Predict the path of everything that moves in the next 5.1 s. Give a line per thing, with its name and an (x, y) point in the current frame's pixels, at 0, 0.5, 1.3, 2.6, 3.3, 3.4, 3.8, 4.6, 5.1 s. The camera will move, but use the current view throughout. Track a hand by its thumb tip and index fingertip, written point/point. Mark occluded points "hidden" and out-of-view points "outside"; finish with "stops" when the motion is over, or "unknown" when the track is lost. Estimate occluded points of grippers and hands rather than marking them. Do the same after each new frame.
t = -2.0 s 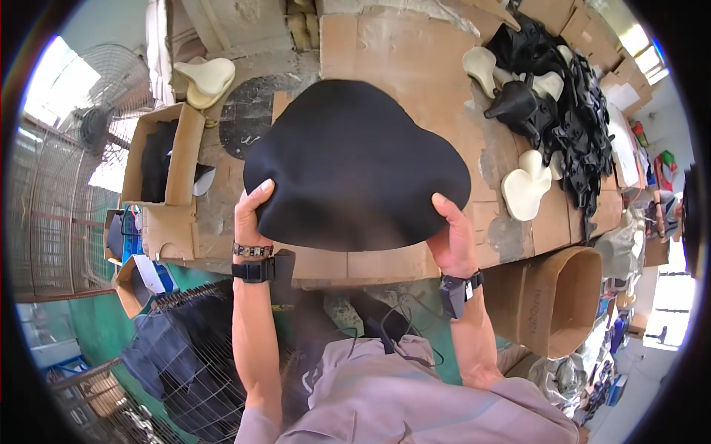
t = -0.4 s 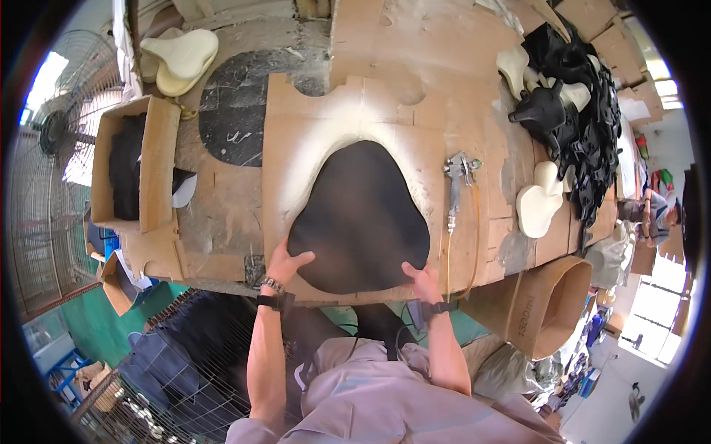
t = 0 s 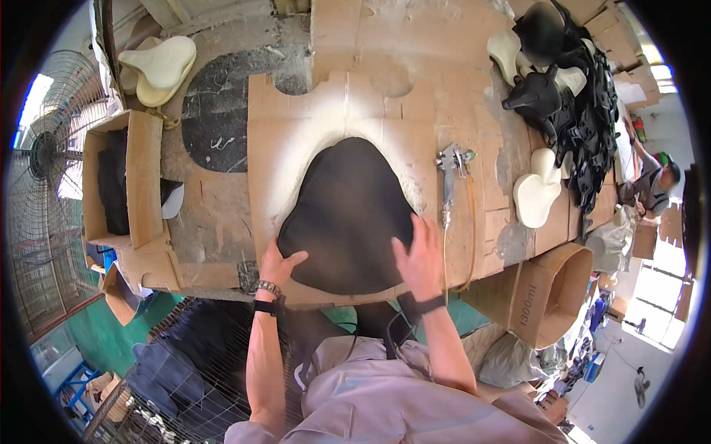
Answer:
left hand: (304, 254)/(284, 234) (323, 220)/(295, 191) (338, 187)/(317, 175) (323, 214)/(293, 185) (331, 228)/(314, 200) (331, 229)/(315, 200) (332, 227)/(315, 200) (335, 221)/(321, 192) unknown
right hand: (395, 243)/(413, 219) (362, 224)/(368, 194) (368, 222)/(373, 190) (357, 187)/(364, 164) (348, 184)/(362, 161) (348, 182)/(362, 159) (346, 183)/(357, 164) (351, 173)/(361, 161) (346, 178)/(359, 155)

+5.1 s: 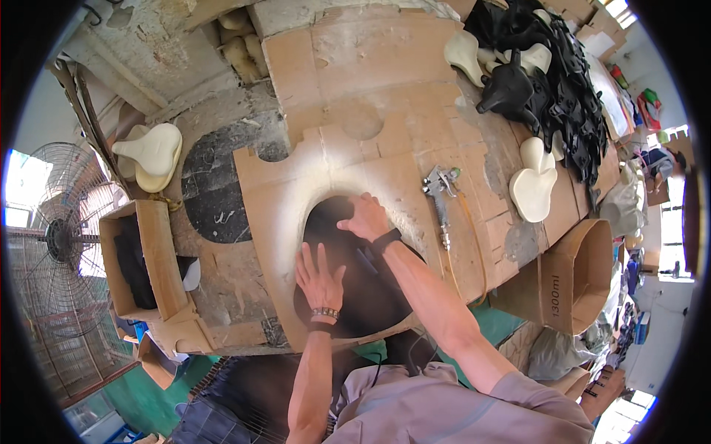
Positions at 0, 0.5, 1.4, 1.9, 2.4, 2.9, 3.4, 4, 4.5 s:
stack of black saddle-shaped fabric pieces: (353, 270) (353, 270) (354, 268) (353, 269) (355, 275) (353, 289) (357, 255) stops
right hand: (342, 226)/(350, 201) (341, 235)/(343, 213) (345, 227)/(348, 205) (347, 229)/(346, 195) (346, 244)/(343, 213) (362, 269)/(360, 241) (357, 208)/(352, 187) (359, 198)/(355, 178) (422, 228)/(430, 210)

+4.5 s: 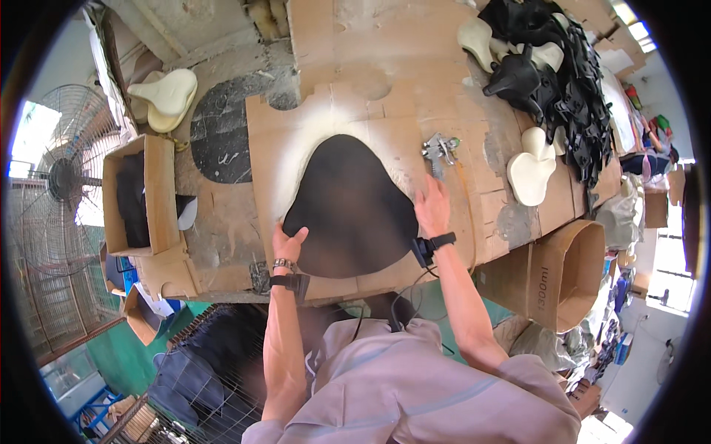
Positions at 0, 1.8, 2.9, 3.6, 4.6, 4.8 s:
metal spray gun: (437, 158) (508, 370) (495, 412) (472, 427) (470, 415) (481, 405)
left hand: (305, 229)/(292, 220) outside (338, 271)/(321, 245) (303, 335)/(298, 330) (307, 328)/(304, 324) (308, 334)/(305, 331)
right hand: (417, 190)/(427, 173) (490, 378)/(496, 364) (482, 411)/(500, 387) (467, 422)/(479, 401) (462, 410)/(477, 389) (471, 400)/(489, 380)

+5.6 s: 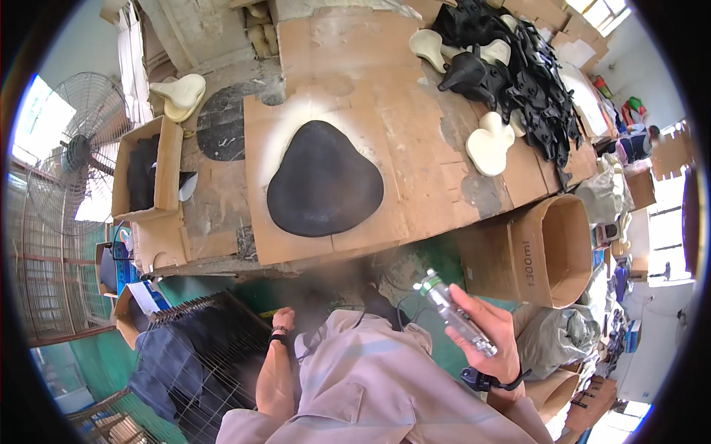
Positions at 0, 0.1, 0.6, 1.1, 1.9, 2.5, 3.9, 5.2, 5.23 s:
metal spray gun: (453, 312) (462, 308) (456, 323) (450, 321) (479, 300) (427, 274) (317, 349) (464, 325) (467, 325)
black saddle-shaped fabric piece: (323, 183) (323, 183) (323, 183) (323, 183) (321, 182) (196, 249) (202, 424) stops
left hand: (291, 312)/(290, 308) (291, 314)/(289, 310) (292, 316)/(294, 316) (281, 265)/(277, 262) (286, 207)/(282, 211) (195, 302)/(186, 277) (221, 432)/(221, 432) (282, 332)/(281, 328) (283, 333)/(282, 330)
right hand: (449, 333)/(454, 289) (455, 329)/(462, 287) (460, 339)/(458, 300) (443, 344)/(449, 306) (474, 315)/(481, 282) (424, 291)/(414, 271) (327, 363)/(307, 340) (466, 334)/(467, 298) (469, 334)/(470, 297)

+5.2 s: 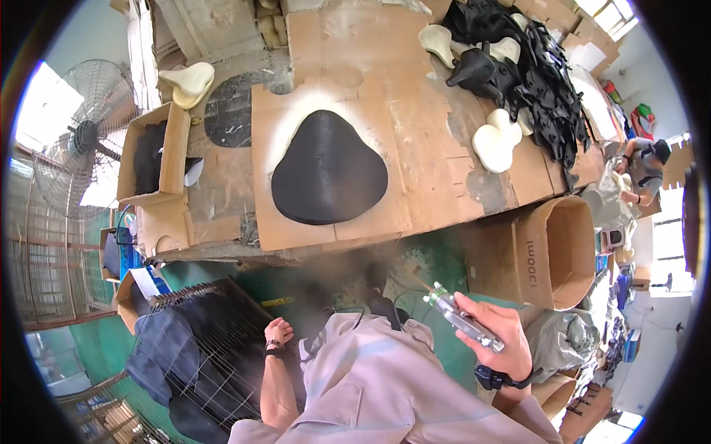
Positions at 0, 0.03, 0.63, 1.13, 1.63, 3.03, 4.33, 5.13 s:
metal spray gun: (461, 316) (464, 316) (435, 284) (460, 287) (466, 308) (460, 333) (410, 285) (273, 355)
black saddle-shaped fabric piece: (328, 172) (328, 172) (328, 172) (328, 172) (328, 172) (328, 172) (219, 273) outside
left hand: (282, 322)/(281, 318) (283, 323)/(282, 319) (286, 320)/(285, 317) (289, 320)/(288, 317) (289, 314)/(288, 310) (287, 208)/(279, 201) (207, 310)/(210, 311) outside
right hand: (463, 326)/(464, 287) (466, 326)/(468, 287) (435, 304)/(436, 259) (457, 302)/(463, 263) (459, 331)/(464, 289) (450, 347)/(462, 316) (410, 299)/(401, 269) (288, 360)/(260, 350)

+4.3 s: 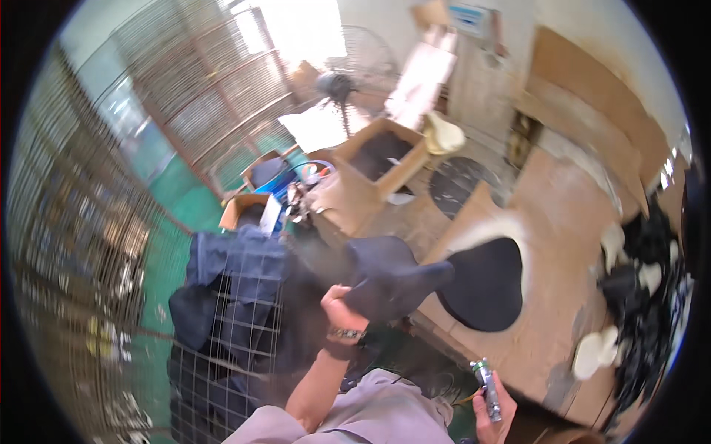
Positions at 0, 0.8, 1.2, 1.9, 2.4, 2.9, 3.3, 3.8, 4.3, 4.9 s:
metal spray gun: (488, 388) (364, 354) (350, 358) (465, 434) (480, 423) (489, 443) (516, 435) (523, 420) (516, 411) (497, 435)
black saddle-shaped fabric piece: (389, 277) (172, 344) (184, 374) hidden hidden hidden hidden hidden hidden hidden
left hand: (347, 286)/(350, 289) (153, 376)/(152, 370) (203, 395)/(211, 398) (333, 354)/(334, 350) (336, 346)/(337, 344) (388, 321)/(396, 311) (447, 301)/(464, 287) (449, 294)/(463, 279) (359, 340)/(366, 333) (339, 352)/(341, 349)
right hand: (480, 397)/(493, 375) (370, 365)/(357, 342) (353, 370)/(346, 346) (449, 440)/(478, 421) (466, 433)/(497, 408) outside/(504, 430) (503, 443)/(530, 424) (510, 428)/(538, 407) (503, 420)/(529, 399) (484, 443)/(512, 419)

